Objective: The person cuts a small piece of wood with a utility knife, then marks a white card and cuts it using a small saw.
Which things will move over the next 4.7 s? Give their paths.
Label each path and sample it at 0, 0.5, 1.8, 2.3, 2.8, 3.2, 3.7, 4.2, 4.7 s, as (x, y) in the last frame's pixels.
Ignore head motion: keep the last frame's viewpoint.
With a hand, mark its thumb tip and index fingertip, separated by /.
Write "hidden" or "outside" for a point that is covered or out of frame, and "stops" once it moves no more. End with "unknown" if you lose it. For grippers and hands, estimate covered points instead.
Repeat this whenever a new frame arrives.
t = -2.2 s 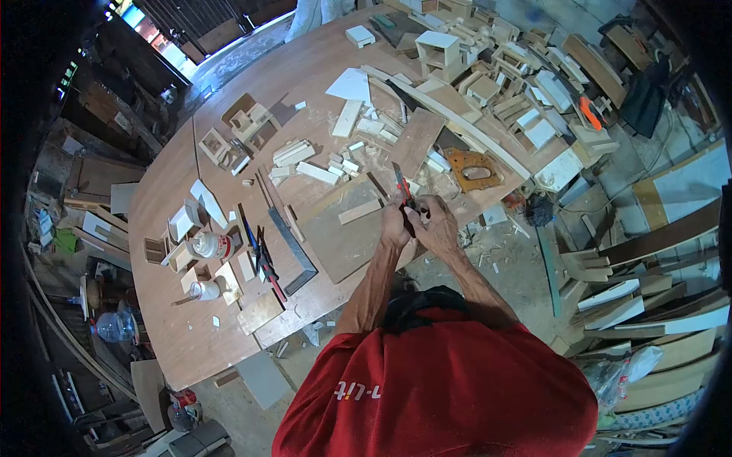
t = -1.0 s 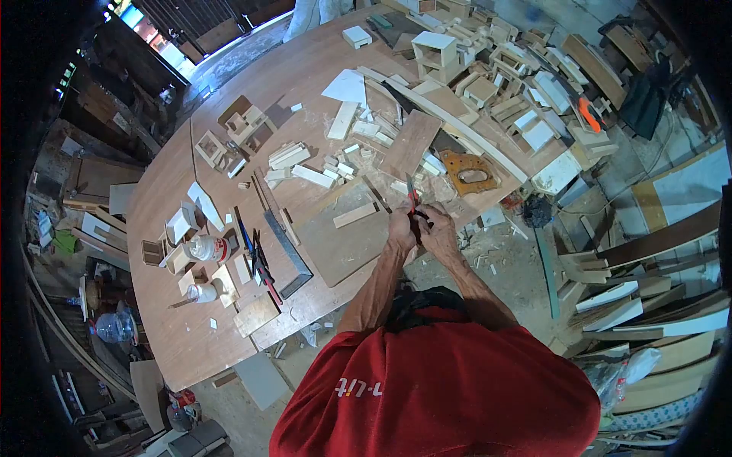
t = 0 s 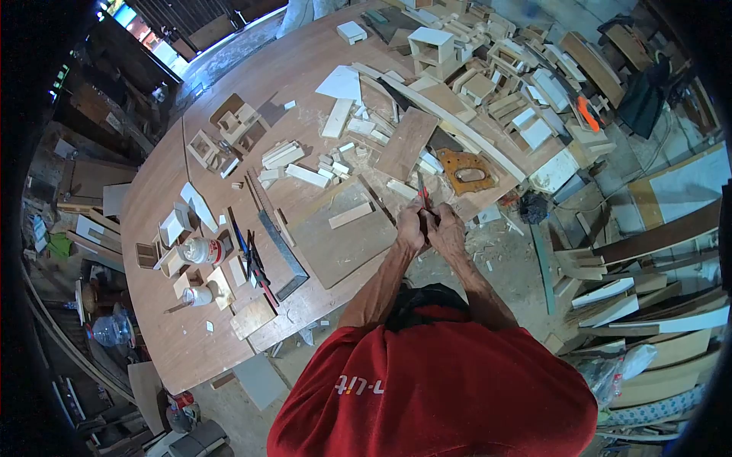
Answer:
short pale wood block: hidden hidden (269, 175) (269, 175) (269, 175) (271, 178) (251, 198) (260, 205) (263, 204)
left hand: (418, 197)/(427, 201) (421, 198)/(426, 197) (301, 242)/(297, 235) (278, 217)/(269, 207) (269, 193)/(258, 175) (267, 193)/(263, 174) (246, 200)/(245, 195) (249, 203)/(251, 202) (253, 203)/(257, 200)
right hand: (428, 214)/(435, 212) (427, 214)/(436, 201) (332, 198)/(340, 203) (314, 188)/(312, 182) (309, 170)/(310, 161) (310, 181)/(305, 167) (299, 173)/(299, 156) (299, 166)/(297, 154) (300, 173)/(300, 162)

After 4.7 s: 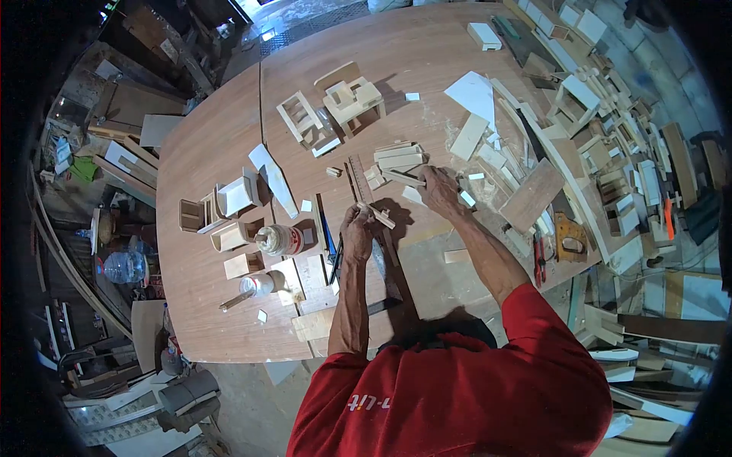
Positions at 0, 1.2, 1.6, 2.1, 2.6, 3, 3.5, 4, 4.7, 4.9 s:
short pale wood block: (377, 215) (384, 226) (387, 216) (389, 196) (396, 203) stops
pale wood strip: (404, 178) (416, 199) (416, 199) (404, 188) stops
left hand: (364, 209)/(369, 206) (376, 219)/(381, 215) (383, 207)/(385, 209) (395, 198)/(381, 199) (378, 251)/(370, 242) (374, 265)/(368, 257) (411, 281)/(410, 272) (408, 306)/(419, 312) (347, 360)/(358, 376) (324, 337)/(334, 356)
right hand: (421, 187)/(425, 176) (422, 174)/(419, 161) (418, 176)/(415, 165) (428, 202)/(425, 189) (420, 231)/(423, 227) (392, 269)/(399, 267) (423, 282)/(418, 277) (435, 337)/(420, 345) (372, 391)/(362, 399) (342, 378)/(334, 386)

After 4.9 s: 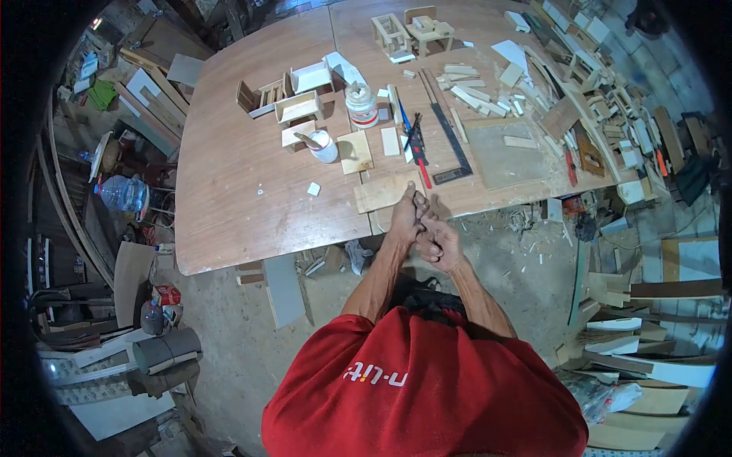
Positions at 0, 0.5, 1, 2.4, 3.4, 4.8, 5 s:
white rectangular card: (355, 152) (355, 151) (368, 153) (508, 184) (513, 142) (527, 161) (530, 159)
black pen: hidden hidden hidden (535, 205) (533, 152) (548, 164) (548, 164)
left hand: (408, 181)/(419, 202) (355, 181)/(344, 172) (358, 179)/(352, 169) (507, 190)/(509, 188) (509, 155)/(509, 121) (527, 174)/(528, 144) (533, 168)/(531, 142)
right hand: (435, 215)/(426, 225) (371, 168)/(375, 150) (367, 166)/(374, 158) (532, 195)/(538, 187) (528, 146)/(526, 147) (568, 168)/(577, 160) (568, 169)/(577, 162)

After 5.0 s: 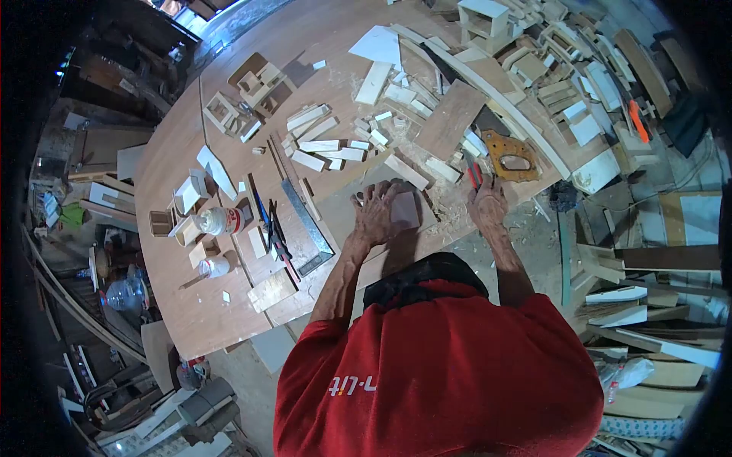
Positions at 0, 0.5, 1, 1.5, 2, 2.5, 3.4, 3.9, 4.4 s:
red utility knife: (475, 176) (483, 218) (458, 233) (444, 222) (441, 223) (438, 221) (453, 228) (442, 217) (436, 217)
white rectangular card: (401, 209) (401, 211) (407, 218) (412, 222) (411, 221) (411, 220) (411, 220) (394, 218) (394, 218)
left hand: (404, 225)/(396, 188) (406, 207)/(403, 178) (406, 239)/(409, 208) (408, 239)/(418, 213) (406, 238)/(418, 216) (399, 236)/(416, 216) (404, 239)/(420, 213) (434, 221)/(448, 230) (446, 226)/(446, 231)
right hand: (474, 193)/(487, 177) (479, 223)/(482, 216) (455, 242)/(458, 238) (442, 237)/(452, 225) (441, 237)/(449, 229) (439, 236)/(447, 230) (447, 227)/(443, 231) (448, 231)/(459, 217) (446, 245)/(451, 238)

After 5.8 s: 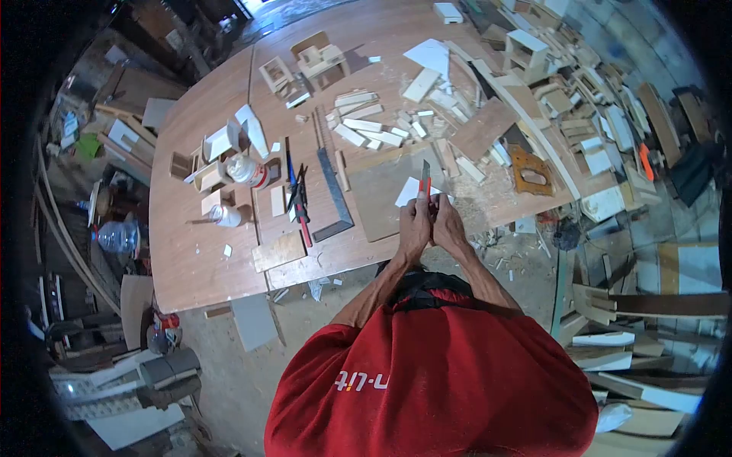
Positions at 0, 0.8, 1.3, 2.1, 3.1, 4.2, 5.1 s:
red utility knife: (424, 189) (331, 194) (329, 193) (327, 199) stops
left hand: (423, 195)/(429, 207) (290, 203)/(283, 201) (294, 205)/(288, 206) (287, 173)/(283, 176) (345, 206)/(345, 199) (313, 202)/(310, 205) (303, 206)/(293, 205)
right hand: (424, 210)/(434, 202) (326, 210)/(335, 204) (321, 207)/(335, 201) (317, 193)/(334, 193) (544, 94)/(546, 89) (340, 207)/(340, 206) (345, 208)/(343, 209)

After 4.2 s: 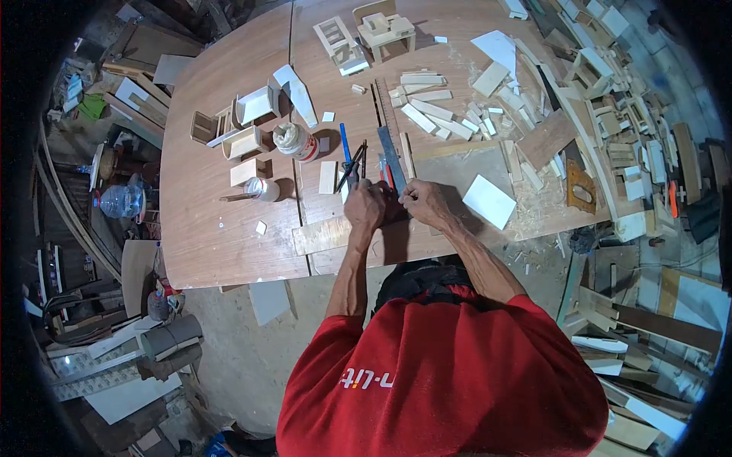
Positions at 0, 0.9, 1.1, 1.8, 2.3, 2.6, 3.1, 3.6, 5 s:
small saw with blue blade and red handle: (351, 171) (350, 172) (351, 170) (362, 162) (462, 171) (517, 196) (525, 246) (524, 251) (531, 253)
left hand: (377, 187)/(371, 189) (359, 188)/(347, 186) (357, 183)/(350, 184) (372, 185)/(364, 182) (449, 206)/(451, 196) (464, 212)/(468, 198) (503, 231)/(507, 203) stops
right hand: (407, 197)/(406, 195) (411, 198)/(408, 198) (407, 201)/(406, 196) (416, 194)/(417, 194) (459, 193)/(455, 194) (512, 208)/(504, 212) (514, 264)/(526, 247) (513, 266)/(531, 248) (518, 269)/(536, 248)

